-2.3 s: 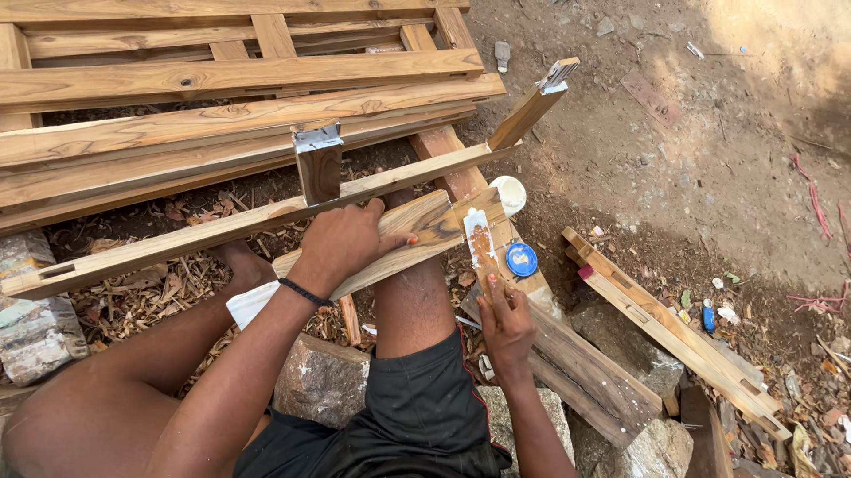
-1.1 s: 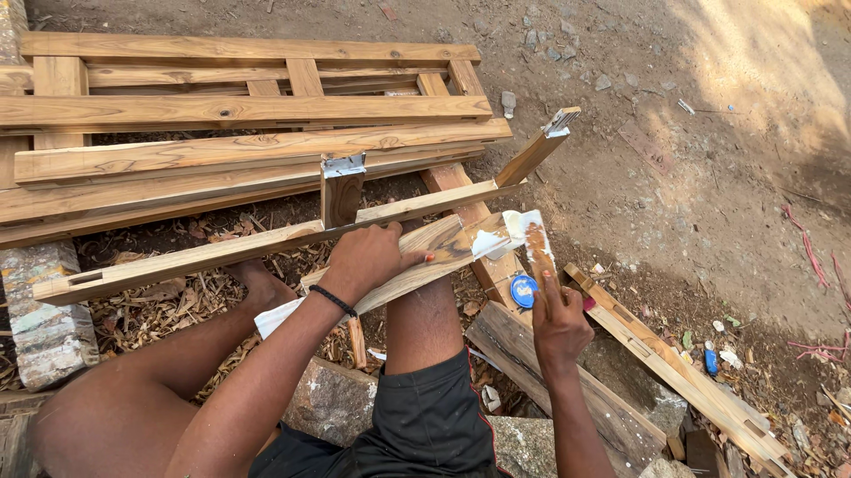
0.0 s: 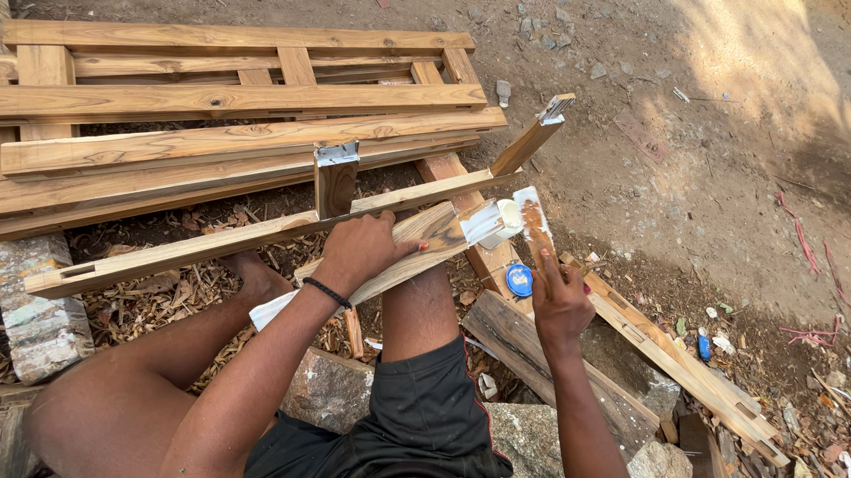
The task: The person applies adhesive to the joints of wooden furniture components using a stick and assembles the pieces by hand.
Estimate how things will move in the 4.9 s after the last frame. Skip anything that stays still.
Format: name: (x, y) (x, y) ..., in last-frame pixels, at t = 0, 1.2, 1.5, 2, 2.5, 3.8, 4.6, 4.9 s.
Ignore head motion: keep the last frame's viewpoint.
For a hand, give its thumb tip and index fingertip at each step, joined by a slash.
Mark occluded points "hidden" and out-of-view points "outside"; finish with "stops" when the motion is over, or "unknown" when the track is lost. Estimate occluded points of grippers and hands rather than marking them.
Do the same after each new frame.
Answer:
flat wooden glue stick: (539, 236) (487, 248) (505, 240) (531, 260) (546, 264) (512, 266) (504, 254) (560, 262)
right hand: (535, 273)/(547, 253) (492, 285)/(501, 263) (505, 269)/(514, 249) (530, 288)/(541, 268) (542, 298)/(556, 278) (511, 296)/(524, 275) (507, 284)/(518, 264) (553, 295)/(571, 274)

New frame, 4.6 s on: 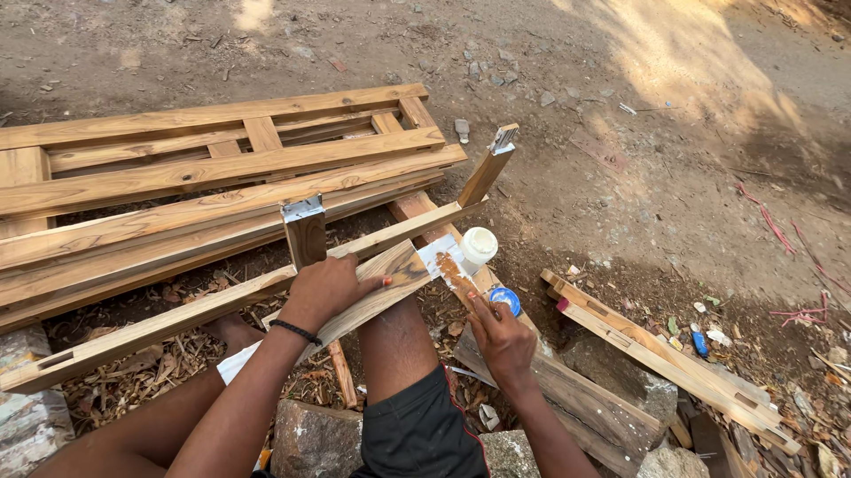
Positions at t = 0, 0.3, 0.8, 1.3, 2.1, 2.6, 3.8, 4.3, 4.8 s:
short wooden plank with tenons: (351, 299) (349, 300) (354, 295) (367, 308) (368, 312) (363, 311) (365, 312) (364, 313) (361, 322)
flat wooden glue stick: (461, 285) (517, 285) (534, 272) (524, 281) (460, 320) (455, 311) (464, 283) (489, 257) (465, 300)
left hand: (388, 279)/(347, 275) (385, 278)/(346, 273) (372, 285)/(370, 270) (409, 325)/(399, 297) (407, 337)/(394, 307) (406, 334)/(392, 304) (407, 324)/(406, 305) (410, 315)/(407, 298) (404, 316)/(403, 308)
right hand: (469, 315)/(476, 294) (517, 318)/(529, 295) (518, 308)/(537, 287) (523, 335)/(533, 307) (477, 358)/(471, 356) (471, 349)/(469, 326) (477, 322)/(477, 297) (497, 298)/(501, 274) (487, 353)/(489, 324)

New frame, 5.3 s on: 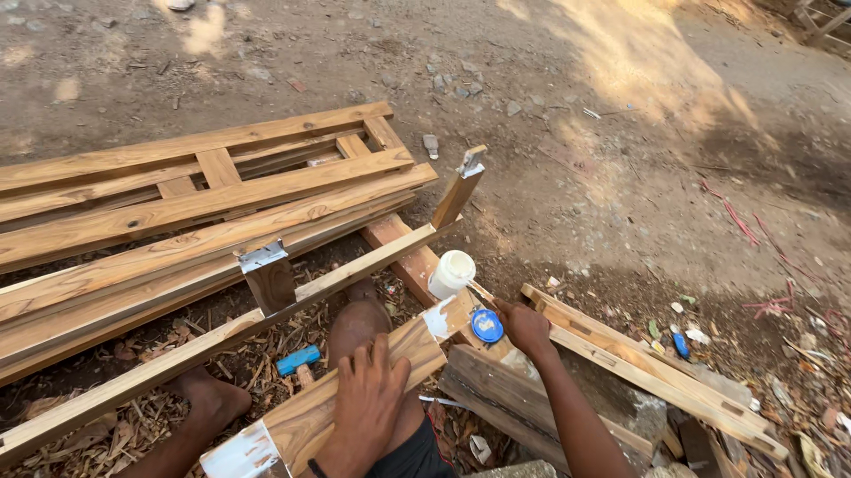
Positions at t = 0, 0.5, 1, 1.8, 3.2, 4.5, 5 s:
short wooden plank with tenons: (351, 394) (365, 392) (362, 377) (379, 377) (353, 369) stops
flat wooden glue stick: (489, 300) (470, 270) (479, 288) (512, 311) (501, 348) (496, 335) (466, 334)
left hand: (396, 382)/(394, 366) (405, 387)/(398, 384) (406, 378)/(400, 361) (425, 380)/(429, 335) (393, 364)/(409, 323) (396, 363)/(413, 329) (399, 361)/(415, 327)
right hand: (502, 311)/(500, 302) (477, 271)/(480, 276) (477, 286)/(481, 283) (517, 318)/(508, 314) (505, 390)/(513, 368) (499, 372)/(508, 353) (475, 374)/(482, 352)

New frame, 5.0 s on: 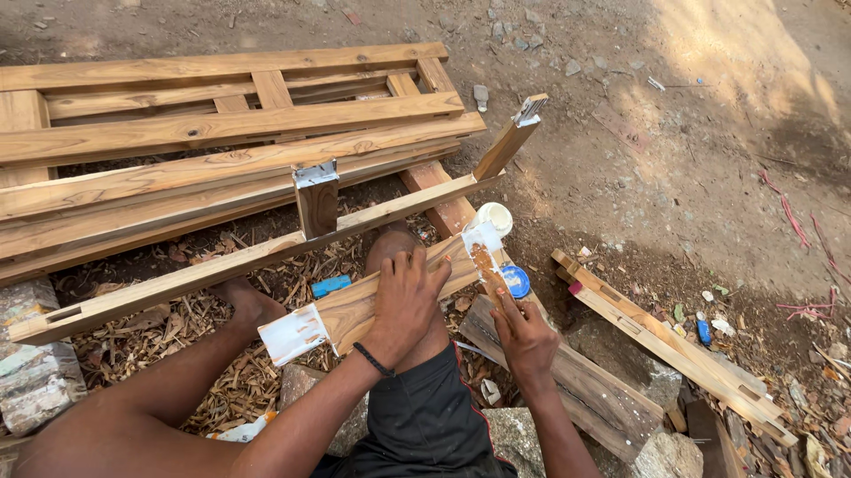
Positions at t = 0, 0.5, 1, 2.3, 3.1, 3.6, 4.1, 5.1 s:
short wooden plank with tenons: (388, 292) (391, 294) (390, 294) (387, 299) (385, 302) (389, 306) stops
flat wooden glue stick: (491, 275) (533, 256) (521, 253) (531, 283) (529, 279) (511, 300) (551, 294) (532, 283)
left hand: (426, 290)/(444, 260) (428, 292)/(442, 263) (433, 310)/(443, 264) (427, 315)/(387, 264) (414, 305)/(403, 285) (410, 301)/(408, 288) (409, 306)/(408, 290) (416, 305)/(414, 289)
right hand: (495, 313)/(504, 293) (523, 293)/(537, 274) (521, 283)/(531, 263) (539, 314)/(530, 282) (520, 325)/(534, 304) (508, 338)/(521, 315) (546, 333)/(559, 315) (534, 322)/(548, 303)

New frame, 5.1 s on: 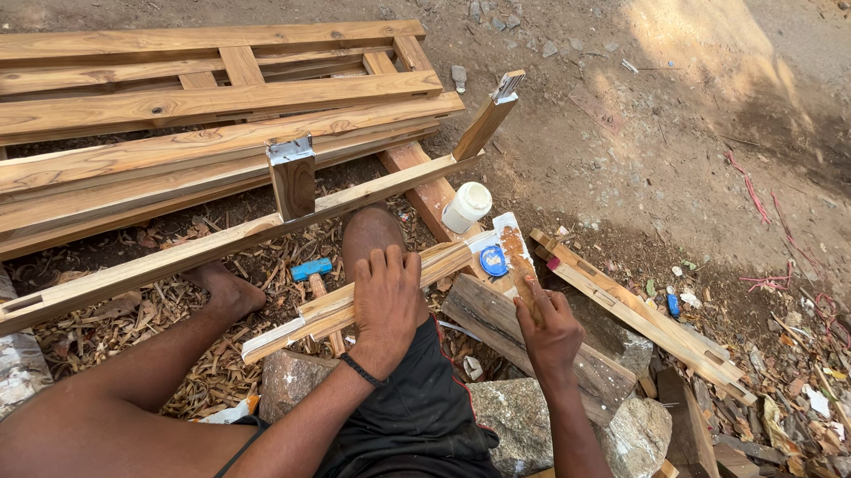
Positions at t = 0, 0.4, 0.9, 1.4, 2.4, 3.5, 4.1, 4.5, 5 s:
short wooden plank with tenons: (380, 291) (381, 293) (380, 286) (357, 241) (73, 236) (336, 235) (309, 258) (187, 233) outside
flat wooden glue stick: (519, 263) (525, 261) (644, 241) (684, 262) (386, 255) (467, 236) (364, 266) (423, 213) (426, 226)
left hand: (404, 286)/(402, 270) (405, 285)/(403, 274) (407, 282)/(404, 254) (365, 249)/(366, 219) (90, 253)/(66, 225) (352, 278)/(369, 271) (337, 294)/(271, 263) (236, 259)/(151, 240) outside
right hand: (521, 301)/(535, 282) (522, 301)/(537, 279) (654, 268)/(635, 242) (702, 285)/(679, 259) (340, 291)/(354, 281) (395, 231)/(412, 239) (327, 262)/(344, 261) (374, 223)/(352, 226) (405, 192)/(406, 190)

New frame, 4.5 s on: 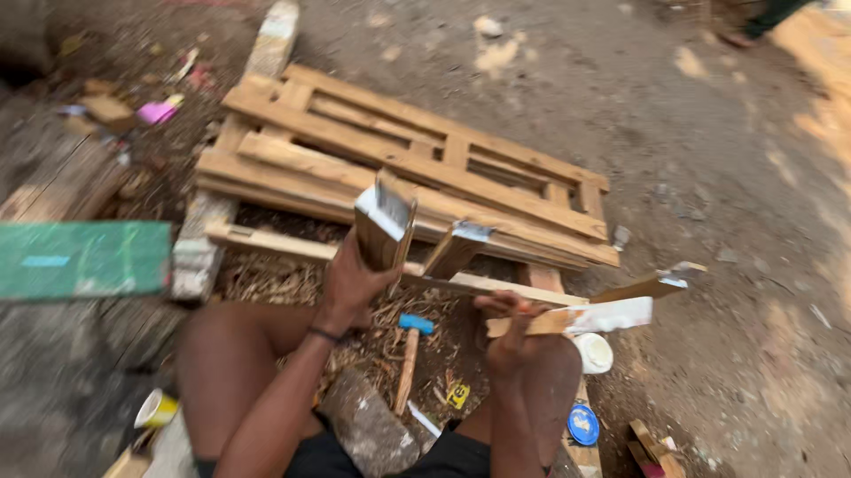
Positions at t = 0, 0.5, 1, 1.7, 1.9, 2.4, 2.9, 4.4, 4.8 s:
short wooden plank with tenons: (383, 232) (197, 161) (170, 150) (179, 165) (190, 159) (215, 152) (198, 174) (226, 185) (209, 202)
flat wooden glue stick: (572, 319) (562, 331) (549, 334) (559, 331) (566, 329) (573, 331) (589, 321) (599, 326) (647, 324)
left hand: (403, 269)/(358, 224) (237, 185)/(163, 165) (221, 175)/(177, 169) (222, 185)/(177, 174) (235, 184)/(186, 167) (252, 181)/(190, 168) (239, 198)/(180, 182) (238, 218)/(200, 196) (223, 228)/(186, 205)
right hand: (526, 303)/(504, 295) (558, 292)/(560, 291) (585, 282)/(585, 282) (589, 292)/(586, 294) (587, 304)/(584, 307) (591, 306)/(595, 308) (581, 299)/(587, 303) (572, 313)/(574, 318) (593, 314)/(604, 310)

